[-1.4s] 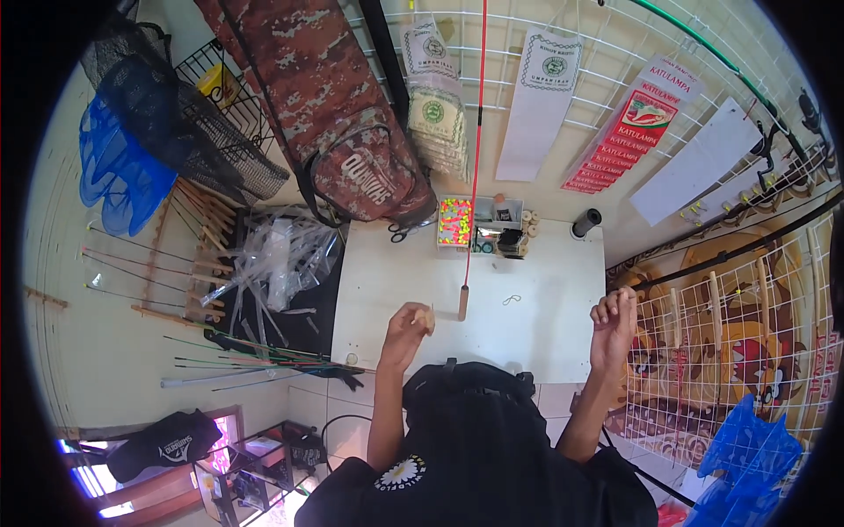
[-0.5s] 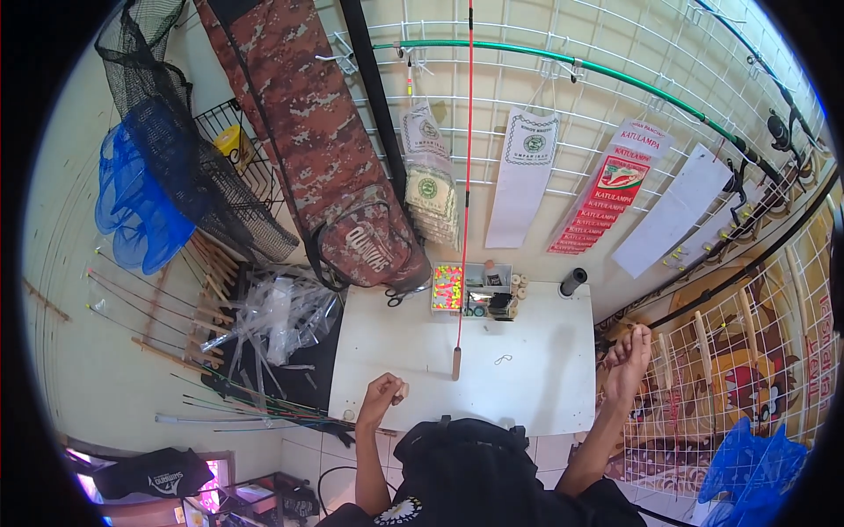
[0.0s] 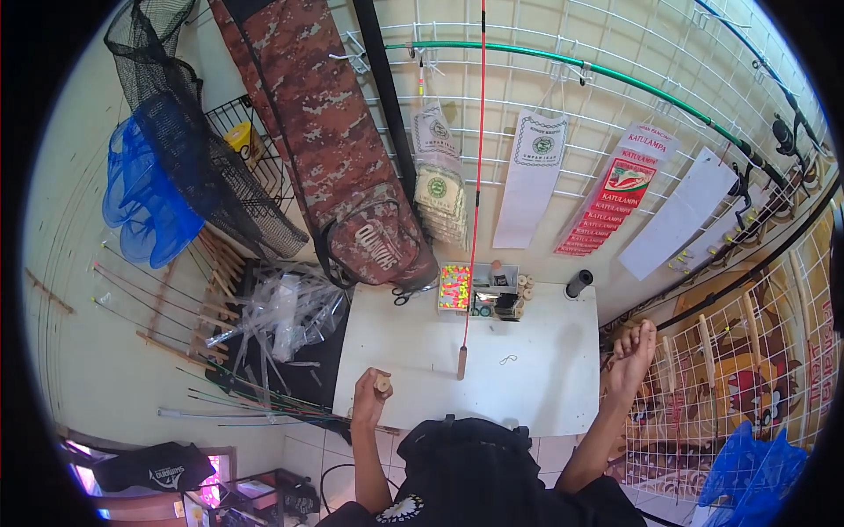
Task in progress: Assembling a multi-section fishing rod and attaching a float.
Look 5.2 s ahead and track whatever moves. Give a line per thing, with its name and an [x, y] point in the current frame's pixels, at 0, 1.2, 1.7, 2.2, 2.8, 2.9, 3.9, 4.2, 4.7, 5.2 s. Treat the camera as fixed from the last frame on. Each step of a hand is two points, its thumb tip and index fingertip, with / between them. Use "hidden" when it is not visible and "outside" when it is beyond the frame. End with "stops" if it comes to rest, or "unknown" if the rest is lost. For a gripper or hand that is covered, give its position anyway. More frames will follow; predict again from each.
small wooden spool of fishing line: [382, 383] [395, 375] [480, 358] [459, 350] [435, 347] [432, 348] [364, 369] [393, 386] [396, 386] [401, 387]
left hand: [375, 370]/[386, 380] [392, 367]/[395, 367] [478, 374]/[476, 347] [458, 354]/[455, 337] [434, 356]/[431, 338] [431, 356]/[428, 338] [361, 371]/[362, 361] [400, 389]/[393, 378] [414, 381]/[402, 364] [473, 383]/[476, 376]
right hand: [648, 322]/[643, 323] [608, 327]/[606, 323] [495, 355]/[482, 350] [515, 354]/[508, 359] [581, 337]/[570, 339] [585, 335]/[575, 337] [619, 337]/[615, 338] [560, 356]/[571, 339] [495, 370]/[492, 355] [484, 374]/[489, 365]

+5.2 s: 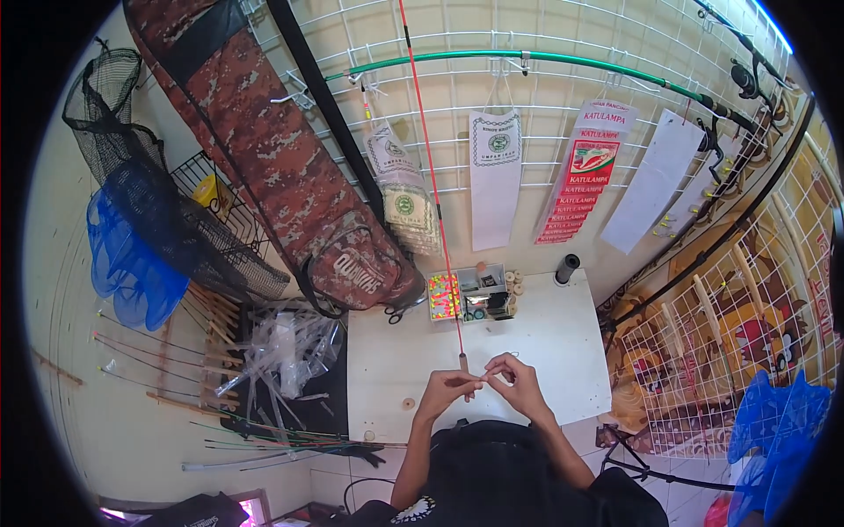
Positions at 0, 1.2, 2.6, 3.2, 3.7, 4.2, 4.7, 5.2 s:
red fishing rod with wooden handle: [433, 174] [433, 174] [471, 164] [475, 170] [476, 170] [476, 171] [479, 166] [498, 168]
left hand: [478, 387]/[481, 379] [467, 335]/[455, 330] [469, 287]/[465, 273] [470, 290]/[465, 278] [473, 292]/[468, 279] [473, 292]/[468, 281] [474, 293]/[470, 283] [480, 295]/[479, 284]
right hand: [487, 377]/[491, 367] [497, 369]/[499, 364] [481, 255]/[478, 255] [479, 261]/[477, 262] [480, 261]/[480, 263] [480, 259]/[479, 260] [479, 257]/[482, 237] [493, 253]/[491, 248]

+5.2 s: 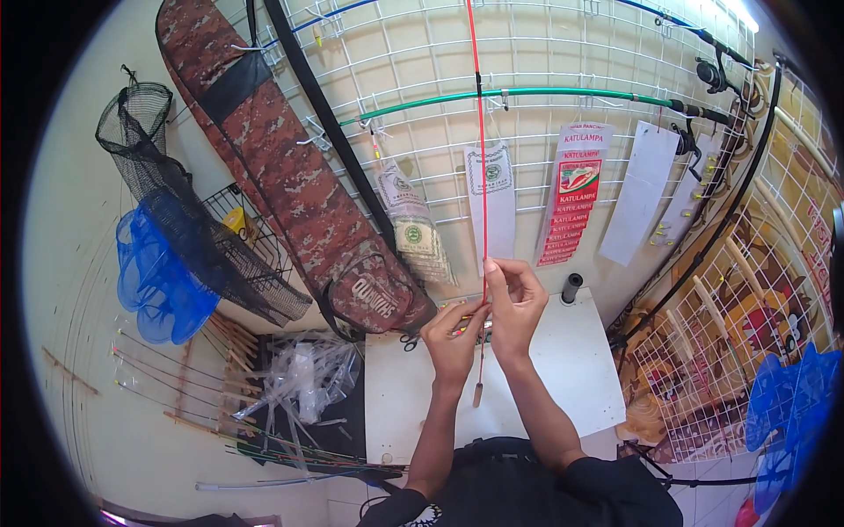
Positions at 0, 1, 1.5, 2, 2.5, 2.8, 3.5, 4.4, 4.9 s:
red fishing rod with wooden handle: [484, 191] [507, 186] [517, 189] stops
left hand: [484, 309]/[481, 298] [497, 309]/[494, 299] [505, 313]/[500, 302] stops
right hand: [491, 267]/[489, 264] [514, 179]/[507, 177] [526, 110]/[517, 107] [532, 113]/[533, 116] [541, 119]/[533, 117] [532, 116]/[518, 117] [530, 115]/[515, 113] [524, 99]/[512, 100] [527, 94]/[517, 94]

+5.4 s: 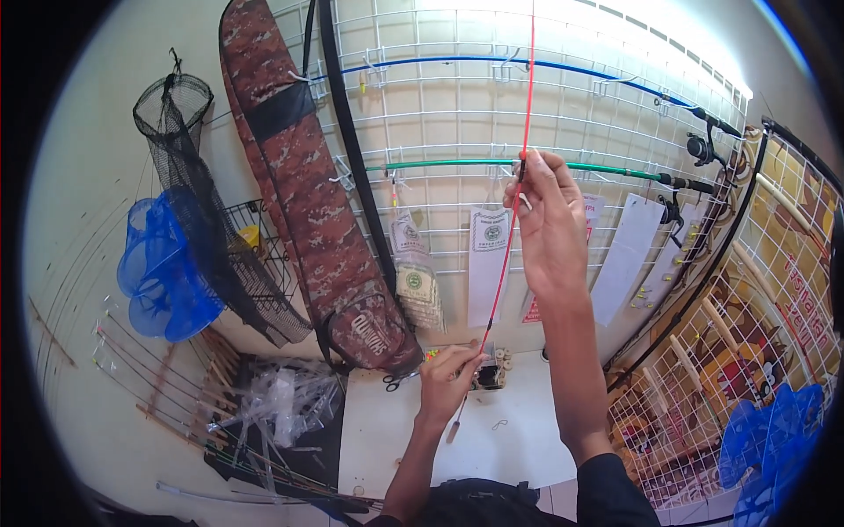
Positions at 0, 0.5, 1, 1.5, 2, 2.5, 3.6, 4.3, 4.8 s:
red fishing rod with wooden handle: [509, 245] [533, 268] [512, 305] [496, 337] [515, 366] [544, 369] [580, 340] stops
left hand: [479, 359]/[480, 351] [456, 368]/[454, 361] [388, 379]/[389, 371] [375, 401]/[374, 396] [397, 413]/[395, 409] [484, 379]/[492, 358] [570, 344]/[569, 342] stops
right hand: [536, 158]/[530, 157] [605, 176]/[589, 171] [608, 248]/[599, 249] unknown

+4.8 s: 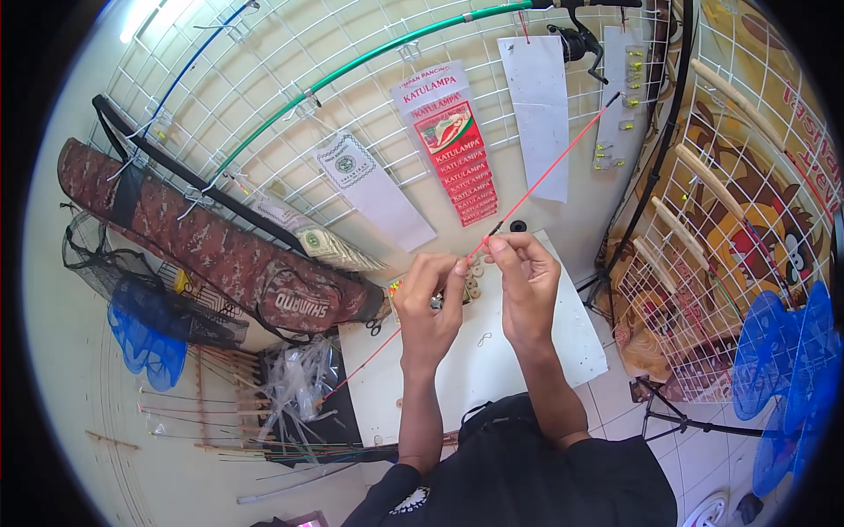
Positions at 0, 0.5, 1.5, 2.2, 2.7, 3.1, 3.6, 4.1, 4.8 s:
red fishing rod with wooden handle: [464, 261] [467, 264] [470, 265] [477, 264] [481, 262] [477, 260] [478, 255] [483, 257] [485, 256]
right hand: [497, 243]/[491, 242] [498, 247]/[492, 245] [501, 245]/[501, 229] [510, 235]/[506, 232] [519, 229]/[509, 220] [518, 224]/[508, 210] [528, 215]/[520, 203] [598, 140]/[586, 133] [611, 125]/[606, 123]

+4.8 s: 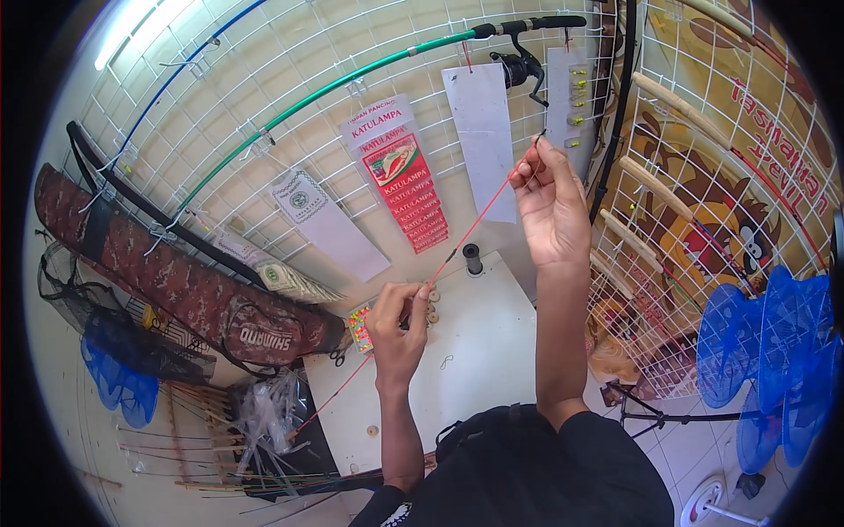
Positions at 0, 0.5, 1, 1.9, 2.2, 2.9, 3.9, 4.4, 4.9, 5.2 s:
red fishing rod with wooden handle: [431, 282] [432, 282] [430, 282] [428, 284] [431, 285] [438, 282] [413, 318] [397, 381] [417, 390] [417, 390]
left hand: [423, 290]/[424, 292] [423, 291]/[424, 293] [422, 291]/[421, 294] [422, 294]/[421, 295] [424, 295]/[422, 296] [428, 294]/[426, 293] [438, 291]/[435, 287] [460, 327]/[456, 317] [348, 407]/[348, 418] [354, 410]/[348, 414]
right hand: [547, 147]/[542, 145] [549, 145]/[541, 140] [550, 150]/[540, 145] [558, 151]/[546, 146] [555, 151]/[545, 136] [564, 143]/[564, 139] [549, 219]/[553, 211] [594, 227]/[592, 220] [603, 251]/[603, 246] [608, 256]/[609, 253]

